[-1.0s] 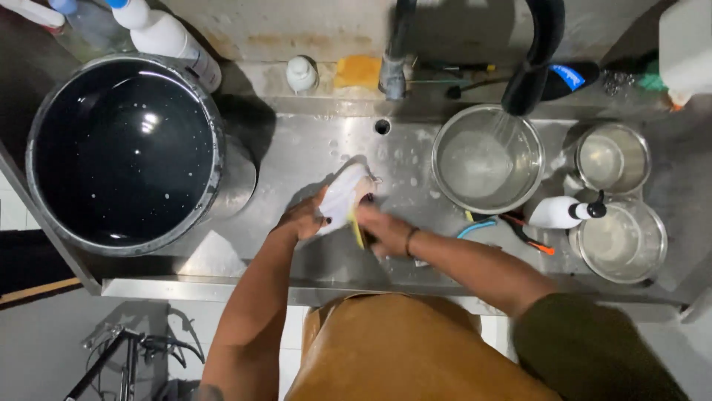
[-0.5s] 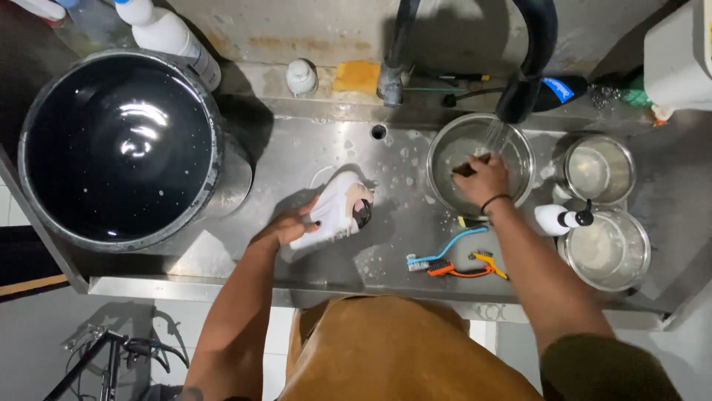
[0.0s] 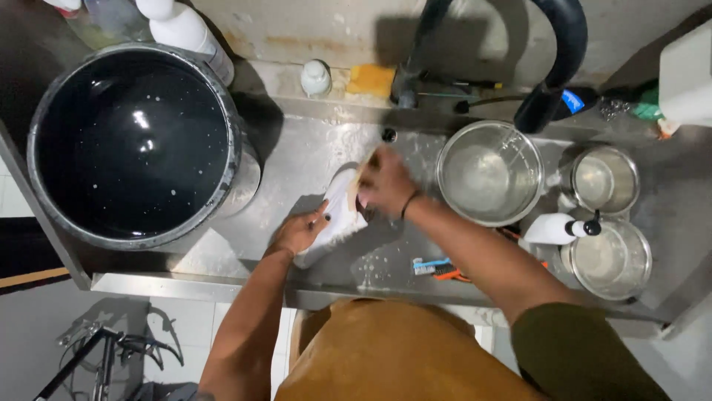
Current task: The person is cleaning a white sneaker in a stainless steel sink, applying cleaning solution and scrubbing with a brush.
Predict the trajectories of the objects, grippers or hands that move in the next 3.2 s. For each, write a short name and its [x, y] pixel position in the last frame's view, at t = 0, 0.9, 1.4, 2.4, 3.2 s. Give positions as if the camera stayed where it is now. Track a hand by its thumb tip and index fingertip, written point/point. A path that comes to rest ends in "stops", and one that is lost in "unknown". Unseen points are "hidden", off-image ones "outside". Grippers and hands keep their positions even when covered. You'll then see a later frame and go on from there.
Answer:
white sneaker: [337, 212] [353, 214] [355, 212] [358, 212] [358, 204]
wooden scrub brush with yellow bristles: [363, 178] [391, 157] [465, 146] [385, 185] [481, 180]
left hand: [325, 222]/[329, 204] [332, 224]/[336, 208] [337, 220]/[335, 206] [340, 221]/[335, 209] [343, 209]/[336, 200]
right hand: [362, 199]/[361, 179] [370, 179]/[384, 158] [446, 159]/[456, 156] [373, 198]/[384, 166] [458, 190]/[477, 179]

